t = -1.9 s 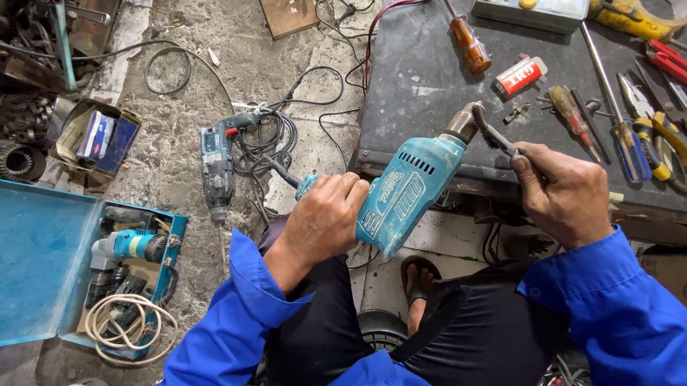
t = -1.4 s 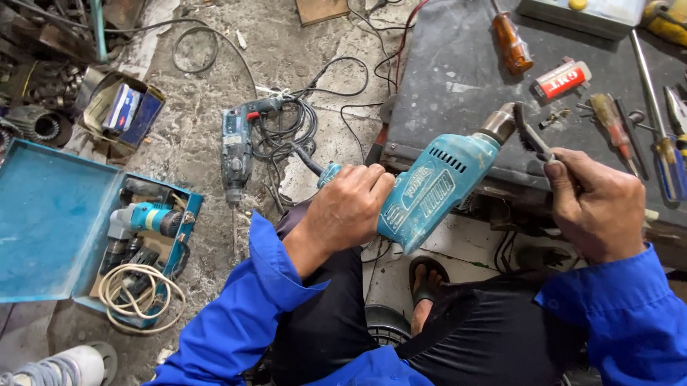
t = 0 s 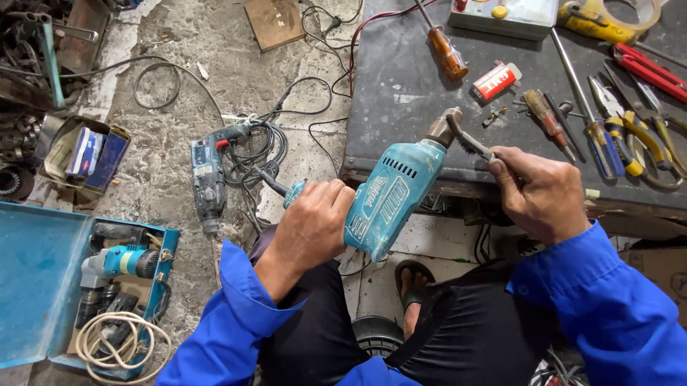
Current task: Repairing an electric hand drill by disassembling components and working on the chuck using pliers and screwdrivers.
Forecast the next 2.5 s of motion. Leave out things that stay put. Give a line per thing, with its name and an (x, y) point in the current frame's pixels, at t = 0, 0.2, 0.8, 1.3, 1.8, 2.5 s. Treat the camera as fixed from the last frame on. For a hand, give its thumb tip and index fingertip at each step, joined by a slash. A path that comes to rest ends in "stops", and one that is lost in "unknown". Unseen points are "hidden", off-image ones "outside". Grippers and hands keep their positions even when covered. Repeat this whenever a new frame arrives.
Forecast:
small wire brush: (480, 148) (479, 150) (478, 154) (481, 148) (520, 90) (501, 93)
left hand: (345, 202)/(347, 208) (345, 203)/(347, 208) (348, 203)/(347, 206) (351, 204)/(348, 207) (345, 205)/(354, 193) (346, 205)/(353, 194)
right hand: (494, 163)/(490, 153) (493, 163)/(491, 155) (491, 167)/(487, 155) (494, 161)/(492, 153) (501, 128)/(486, 132) (477, 121)/(464, 120)

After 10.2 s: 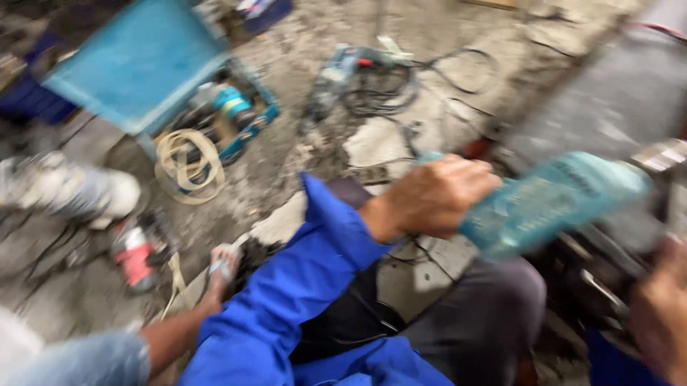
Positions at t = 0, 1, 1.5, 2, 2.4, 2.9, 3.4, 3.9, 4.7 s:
teal electric hand drill: (547, 200) (548, 209) (543, 212) (544, 214) (547, 216) (547, 216) (548, 220) (543, 219) (542, 216)
small wire brush: hidden outside hidden hidden hidden (686, 168) outside outside outside
left hand: (493, 210)/(495, 191) (481, 197)/(493, 193) (475, 188)/(486, 192) (487, 188)/(489, 190) (486, 187)/(492, 191) (484, 187)/(493, 191) (494, 193)/(499, 191) (486, 191)/(497, 192) (484, 190)/(491, 193)
right hand: (674, 248)/(651, 255) outside/(678, 261) outside/(683, 180) outside/(686, 184) (666, 243)/(666, 225) (658, 241)/(673, 199) outside outside outside/(670, 240)

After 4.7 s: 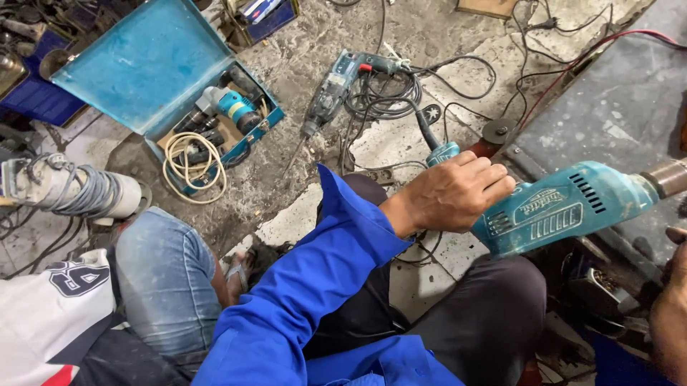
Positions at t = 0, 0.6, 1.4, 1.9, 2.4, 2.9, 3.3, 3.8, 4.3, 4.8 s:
small wire brush: outside outside outside outside outside outside outside (667, 243) outside outside
right hand: outside/(666, 234) outside/(671, 241) outside/(680, 242) outside outside outside outside (674, 265)/(679, 257) outside outside

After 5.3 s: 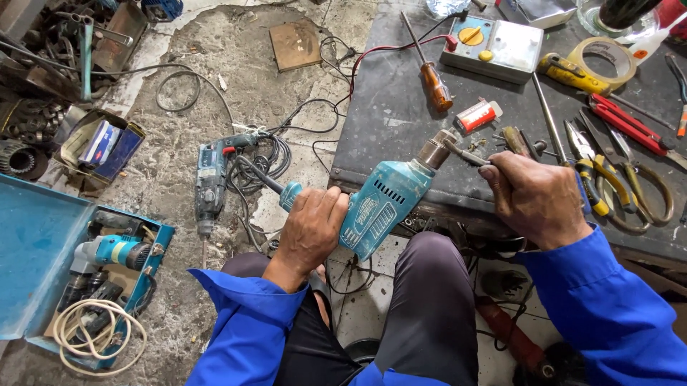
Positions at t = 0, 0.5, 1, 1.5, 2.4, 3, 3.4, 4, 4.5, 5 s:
small wire brush: (477, 161) (477, 159) (475, 159) (476, 158) (480, 153) (474, 155) (475, 154) (471, 152) stops
right hand: (489, 167)/(501, 181) (487, 166)/(508, 181) (487, 168)/(509, 180) (488, 167)/(504, 177) (489, 163)/(500, 169) (486, 160)/(498, 168) (488, 159)/(499, 167) (484, 157)/(508, 172) (477, 155)/(504, 171) (479, 159)/(502, 173)

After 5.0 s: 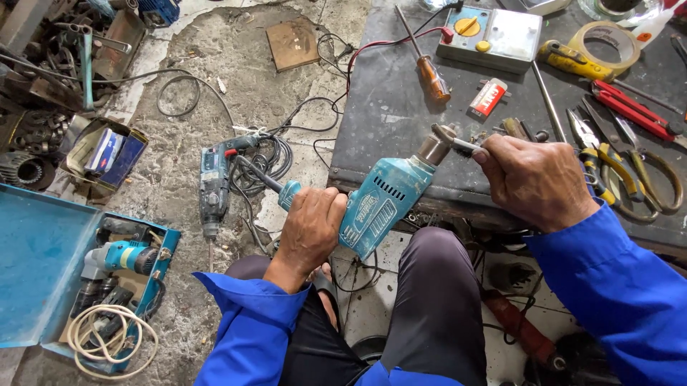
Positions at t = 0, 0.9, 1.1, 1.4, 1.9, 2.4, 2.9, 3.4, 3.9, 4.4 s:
small wire brush: (467, 146) (474, 150) (465, 147) (467, 148) (474, 146) (479, 139) (477, 137) (481, 137) (485, 141) (489, 139)
left hand: (340, 203)/(345, 197) (339, 205)/(346, 194) (339, 204)/(345, 198) (340, 204)/(344, 198) (339, 204)/(345, 198) (338, 203)/(344, 196) (339, 204)/(345, 196) (340, 203)/(346, 196) (342, 207)/(347, 182) (342, 204)/(351, 180)
right hand: (479, 153)/(504, 167) (486, 157)/(504, 169) (477, 154)/(502, 170) (481, 155)/(504, 172) (486, 154)/(509, 168) (492, 146)/(514, 167) (489, 145)/(515, 165) (492, 145)/(517, 164) (494, 150)/(509, 157) (499, 147)/(510, 155)

